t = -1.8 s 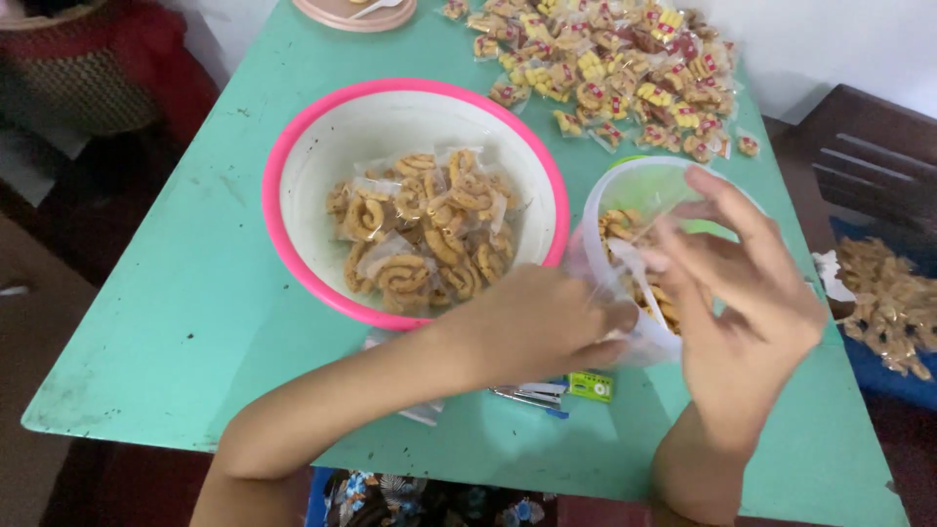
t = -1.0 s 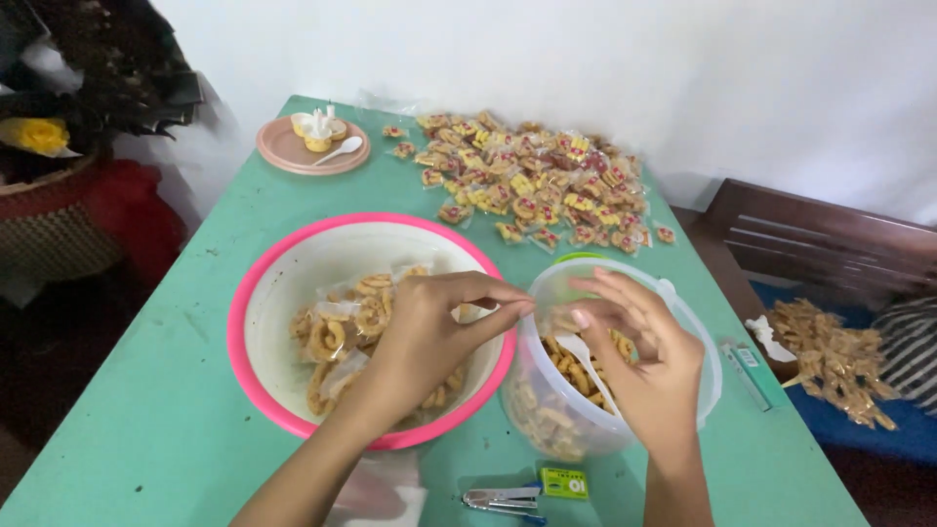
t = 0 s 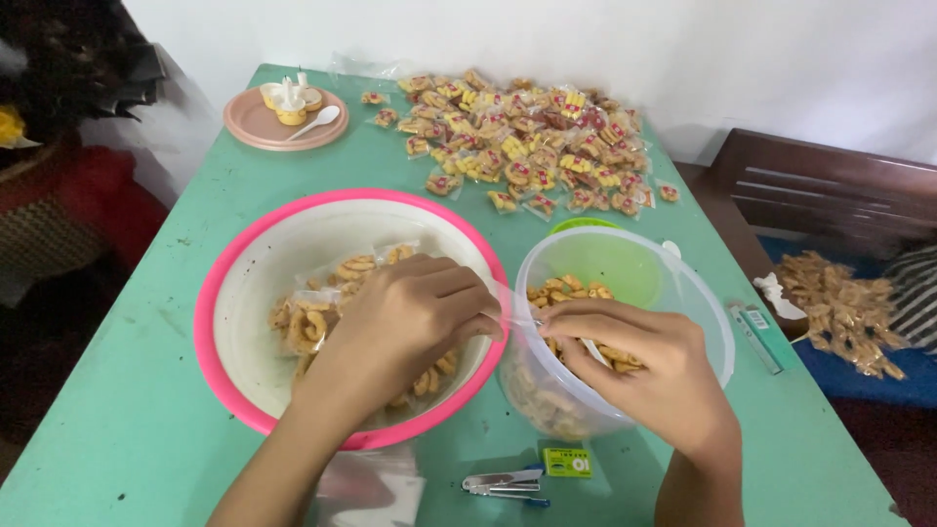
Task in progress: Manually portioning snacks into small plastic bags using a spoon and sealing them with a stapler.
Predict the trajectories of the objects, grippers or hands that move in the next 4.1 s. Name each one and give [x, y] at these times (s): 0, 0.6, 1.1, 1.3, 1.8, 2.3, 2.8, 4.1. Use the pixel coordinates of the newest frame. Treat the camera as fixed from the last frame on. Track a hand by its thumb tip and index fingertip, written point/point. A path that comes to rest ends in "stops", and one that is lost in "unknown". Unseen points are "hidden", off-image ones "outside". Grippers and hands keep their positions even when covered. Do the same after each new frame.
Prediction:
small clear plastic bag: [518, 312] [515, 310] [513, 317] [511, 314] [535, 336] [529, 330] [544, 342] [547, 335]
left hand: [508, 320]/[482, 320] [506, 320]/[483, 311] [499, 318]/[480, 322] [508, 322]/[494, 314] [535, 365]/[569, 317] [529, 338]/[542, 307] [534, 360]/[552, 317] [507, 357]/[533, 312]
right hand: [560, 337]/[550, 337] [552, 326]/[549, 328] [544, 335]/[533, 328] [559, 329]/[514, 322] [585, 326]/[539, 341] [560, 358]/[539, 320] [568, 372]/[538, 335] [601, 344]/[606, 338]

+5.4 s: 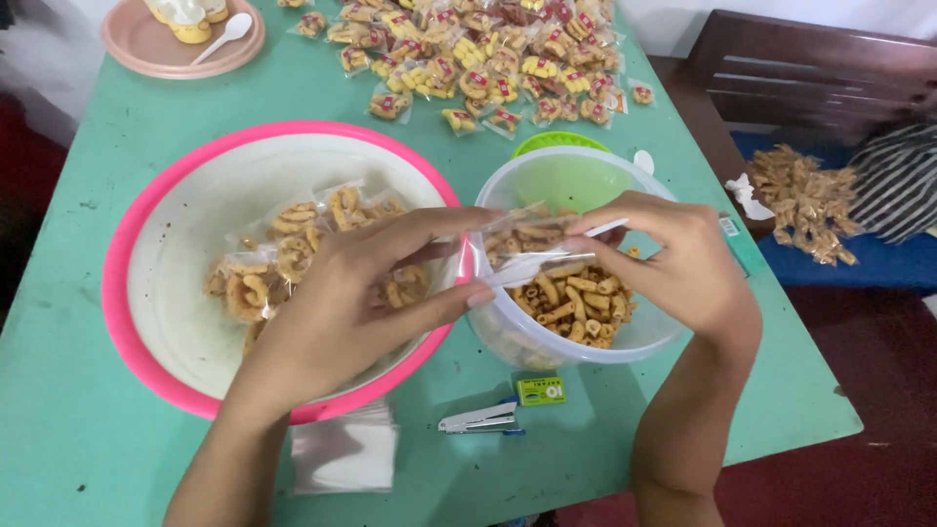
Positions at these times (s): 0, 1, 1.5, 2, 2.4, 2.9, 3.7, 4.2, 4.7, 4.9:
white plastic spoon: [556, 252] [592, 235] [570, 274] [543, 299] [608, 289] [568, 292] [594, 287] [595, 255] [589, 228] [550, 248]
left hand: [483, 295]/[501, 216] [483, 292]/[502, 216] [483, 294]/[501, 216] [479, 288]/[497, 218] [474, 287]/[490, 216] [485, 296]/[499, 221] [494, 305]/[512, 240] stops
right hand: [579, 244]/[568, 232] [599, 230]/[607, 243] [627, 266]/[611, 268] [632, 291]/[574, 310] [660, 263]/[637, 271] [580, 302]/[570, 301] [612, 267]/[598, 293] [640, 240]/[608, 261] [605, 220]/[587, 234] [584, 241]/[562, 248]

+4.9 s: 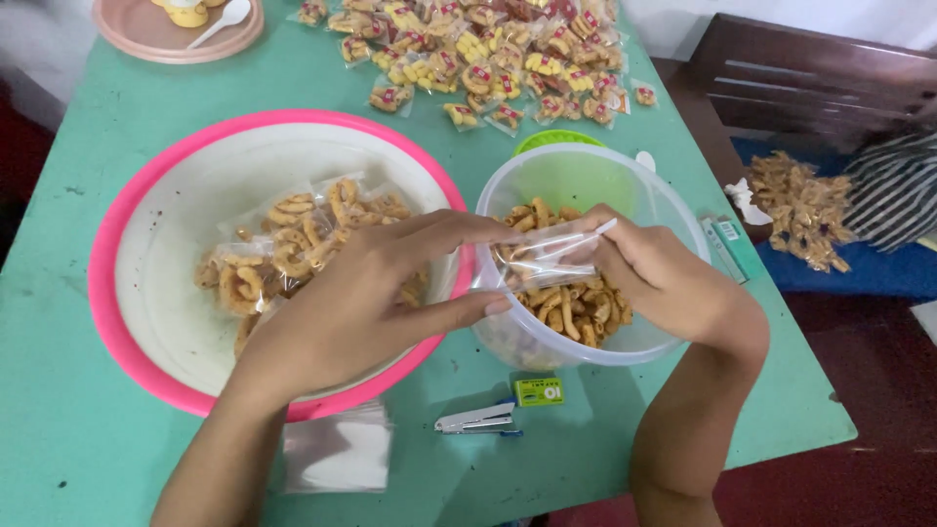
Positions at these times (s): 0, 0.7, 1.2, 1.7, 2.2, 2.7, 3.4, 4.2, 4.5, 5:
small clear plastic bag: [542, 258] [541, 247] [537, 263] [540, 266] [539, 260] [535, 257] [536, 252] [525, 254] [510, 265] [454, 239]
white plastic spoon: [568, 246] [580, 234] [559, 250] [562, 261] [552, 258] [549, 284] [584, 305] [569, 278] [565, 271] [571, 258]
left hand: [500, 302]/[525, 239] [495, 294]/[513, 228] [501, 307]/[521, 234] [503, 309]/[521, 241] [502, 302]/[521, 233] [496, 304]/[515, 232] [491, 299]/[511, 231] [482, 295]/[506, 231] [477, 296]/[496, 237] [432, 266]/[442, 208]
right hand: [592, 241]/[568, 248] [613, 221]/[578, 245] [585, 247]/[555, 238] [590, 274]/[566, 265] [610, 255]/[570, 261] [587, 281]/[543, 275] [606, 304]/[584, 305] [592, 280]/[574, 275] [589, 269]/[569, 264] [599, 255]/[579, 250]

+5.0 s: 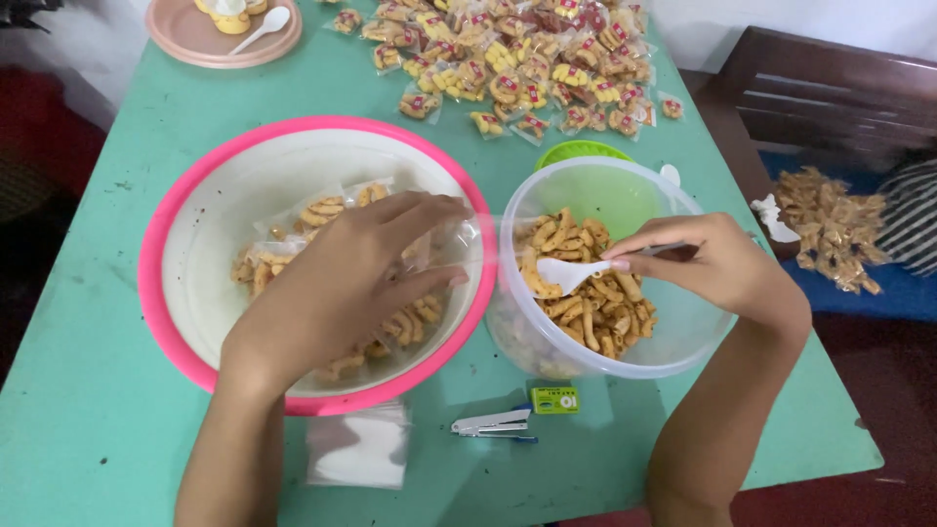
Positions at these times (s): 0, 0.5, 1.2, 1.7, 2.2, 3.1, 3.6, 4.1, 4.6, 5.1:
small clear plastic bag: [483, 246] [472, 257] [483, 280] [479, 300] [478, 317] [478, 291] [501, 293] [530, 306] [514, 303] [510, 305]
white plastic spoon: [593, 268] [606, 268] [611, 285] [599, 324] [594, 322] [560, 291] [549, 268] [572, 279] [630, 272] [607, 271]
curved golden snack piece: [536, 278] [554, 269] [562, 289] [549, 342] [543, 339] [509, 285] [490, 285] [505, 297] [499, 293] [498, 287]
left hand: [462, 272]/[473, 216] [445, 274]/[467, 230] [449, 294]/[475, 249] [425, 302]/[482, 265] [435, 321]/[487, 283] [447, 320]/[478, 255] [486, 315]/[522, 270] [516, 310]/[528, 315] [513, 318]/[519, 326] [513, 312]/[547, 305]
right hand: [622, 267]/[601, 261] [646, 267]/[625, 259] [659, 283]/[635, 275] [645, 323]/[619, 307] [640, 320]/[610, 300] [608, 300]/[591, 282] [551, 270]/[589, 231] [605, 257]/[637, 233] [751, 219]/[783, 202] [685, 226]/[724, 215]

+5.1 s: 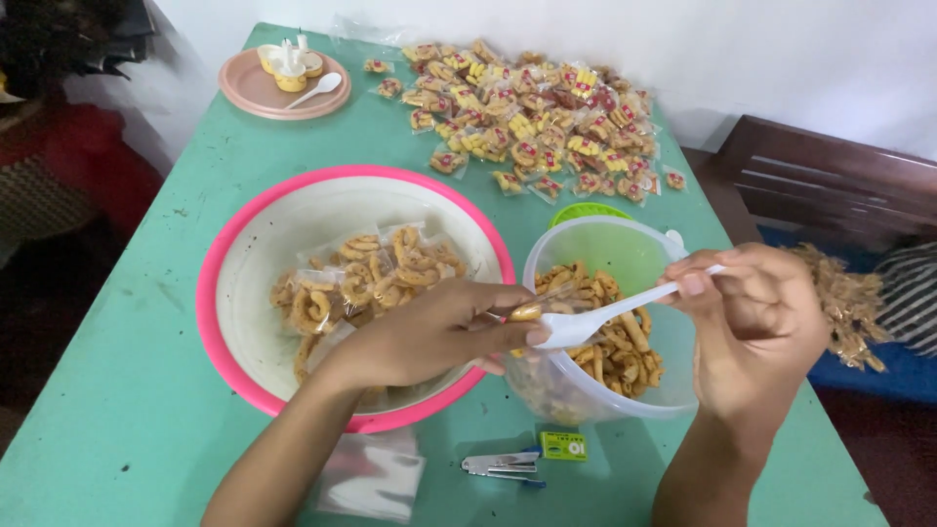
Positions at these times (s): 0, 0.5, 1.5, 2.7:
white plastic spoon: [618, 307] [656, 287] [611, 298] [604, 304]
curved golden snack piece: [524, 313] [525, 300] [506, 353] [512, 362]
left hand: [539, 332]/[565, 333] [528, 322]/[568, 301] [538, 327]/[565, 324] [527, 333]/[581, 312]
right hand: [685, 272]/[717, 264] [770, 259]/[809, 258] [677, 268]/[701, 255] [678, 268]/[700, 263]

